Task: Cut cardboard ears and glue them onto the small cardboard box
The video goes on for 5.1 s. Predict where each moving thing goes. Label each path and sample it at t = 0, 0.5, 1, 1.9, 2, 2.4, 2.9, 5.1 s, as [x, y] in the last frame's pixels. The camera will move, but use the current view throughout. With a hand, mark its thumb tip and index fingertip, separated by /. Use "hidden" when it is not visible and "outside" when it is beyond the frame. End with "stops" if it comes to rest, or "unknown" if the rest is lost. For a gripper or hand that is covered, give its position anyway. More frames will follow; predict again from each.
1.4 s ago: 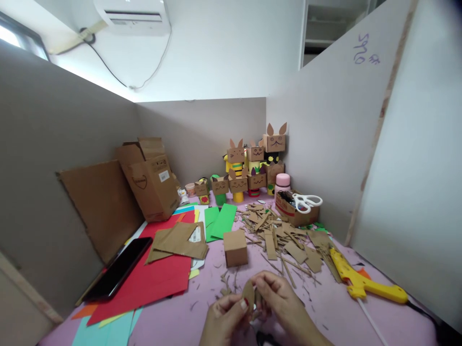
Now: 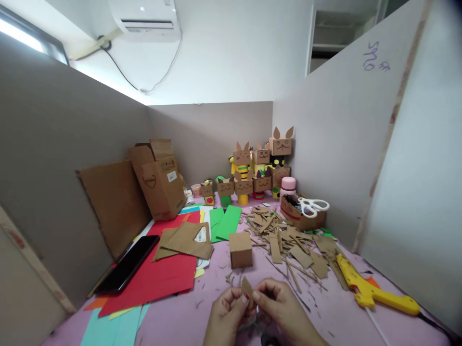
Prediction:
leaf-shaped cardboard ear: [246, 288] [246, 289] [249, 291] [250, 291] [248, 292] [240, 289] [238, 287] [233, 243]
leaf-shaped cardboard ear: [248, 288] [247, 289] [250, 291] [251, 290] [251, 290] [252, 288] [251, 287] [247, 242]
left hand: [252, 296]/[248, 304] [250, 296]/[252, 307] [255, 305]/[258, 306] [255, 306]/[250, 297] [254, 305]/[248, 299] [247, 294]/[240, 296] [246, 290]/[243, 285] [235, 248]/[235, 242]
right hand: [251, 293]/[254, 302] [250, 294]/[242, 290] [254, 304]/[249, 293] [254, 303]/[254, 290] [254, 302]/[253, 290] [252, 288]/[255, 294] [252, 287]/[257, 292] [247, 245]/[245, 245]

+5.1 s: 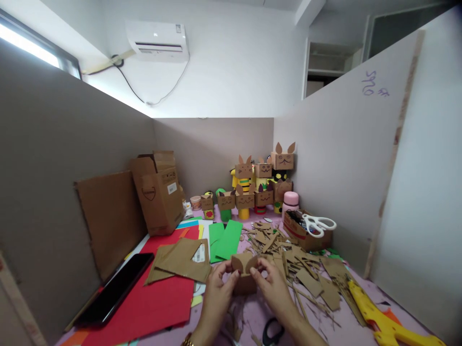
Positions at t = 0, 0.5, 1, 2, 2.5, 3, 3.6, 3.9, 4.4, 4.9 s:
leaf-shaped cardboard ear: [237, 264] [237, 264] [238, 263] [238, 264] [238, 265] [236, 265] [237, 266] [238, 266] [235, 266] [221, 270]
leaf-shaped cardboard ear: [252, 264] [250, 264] [250, 264] [249, 264] [250, 264] [250, 264] [250, 264] [250, 264] [251, 264] [261, 260]
left hand: [240, 271]/[239, 264] [239, 272]/[239, 266] [240, 271]/[238, 265] [241, 271]/[240, 267] [238, 269]/[240, 269] [238, 268]/[239, 274] [237, 269]/[240, 270] [237, 270]/[241, 269] [236, 267]/[238, 270] [224, 271]/[223, 270]
right hand: [252, 268]/[250, 267] [252, 268]/[247, 267] [252, 267]/[247, 266] [252, 267]/[247, 266] [253, 267]/[248, 267] [253, 268]/[248, 268] [252, 268]/[248, 269] [252, 269]/[248, 265] [252, 269]/[250, 266] [260, 265]/[263, 272]

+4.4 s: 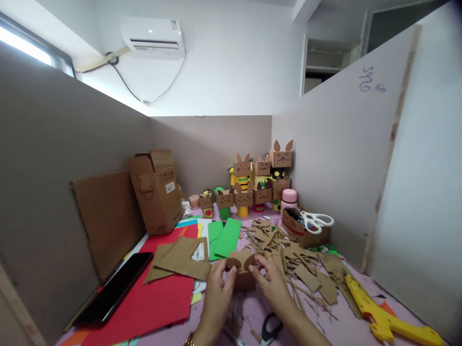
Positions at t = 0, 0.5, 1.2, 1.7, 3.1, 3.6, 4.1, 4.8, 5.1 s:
small cardboard box: [243, 273] [243, 273] [243, 273] [243, 273] [243, 273] [243, 272] outside outside outside
leaf-shaped cardboard ear: [233, 263] [219, 268] [218, 284] [216, 294] [217, 301] stops
leaf-shaped cardboard ear: [250, 261] [259, 258] [265, 292] [264, 292] [267, 300] stops
black-handled scissors: [266, 335] [266, 335] [266, 335] [266, 335] hidden [303, 324] [338, 345] outside outside
left hand: [235, 265]/[237, 268] [223, 269]/[222, 268] unknown
right hand: [251, 266]/[248, 263] [258, 262]/[262, 269] [274, 299]/[273, 305] [275, 299]/[271, 303] unknown

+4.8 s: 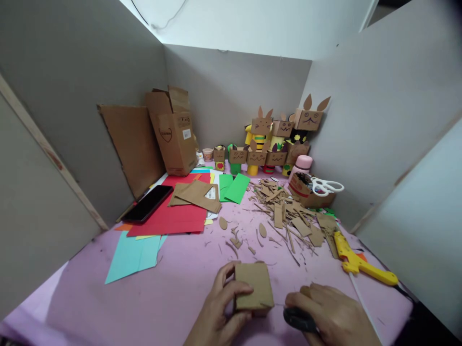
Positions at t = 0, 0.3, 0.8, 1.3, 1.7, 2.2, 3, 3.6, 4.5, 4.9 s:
black-handled scissors: [296, 315] [293, 316] [287, 311] [294, 310] [281, 311] [271, 311] [274, 308] [286, 307] [271, 314] [277, 320]
right hand: [307, 312]/[289, 313] [305, 311]/[289, 314] [307, 305]/[295, 317] [309, 304]/[300, 317] [291, 303]/[280, 311] [290, 302]/[277, 313] [295, 302]/[281, 313] [303, 302]/[293, 316] [293, 303]/[280, 316] [300, 307]/[286, 321]

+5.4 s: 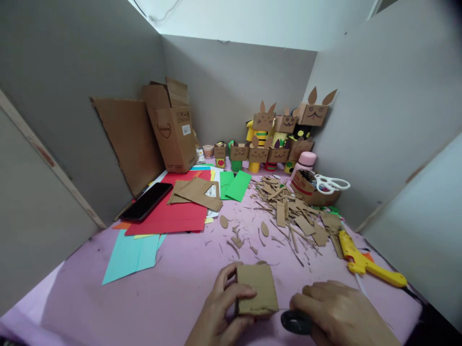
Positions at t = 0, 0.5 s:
black-handled scissors: [293, 318] [326, 305]
right hand: [318, 314]/[302, 325] [319, 297]/[306, 304]

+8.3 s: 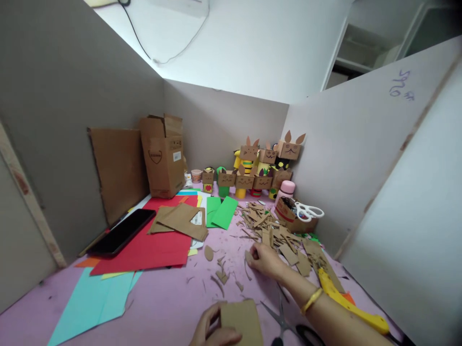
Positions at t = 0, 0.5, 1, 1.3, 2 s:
leaf-shaped cardboard ear: [250, 259] [271, 329] [259, 345] outside outside
right hand: [246, 255]/[248, 253] [273, 331]/[274, 338] [263, 340]/outside [265, 340]/outside outside

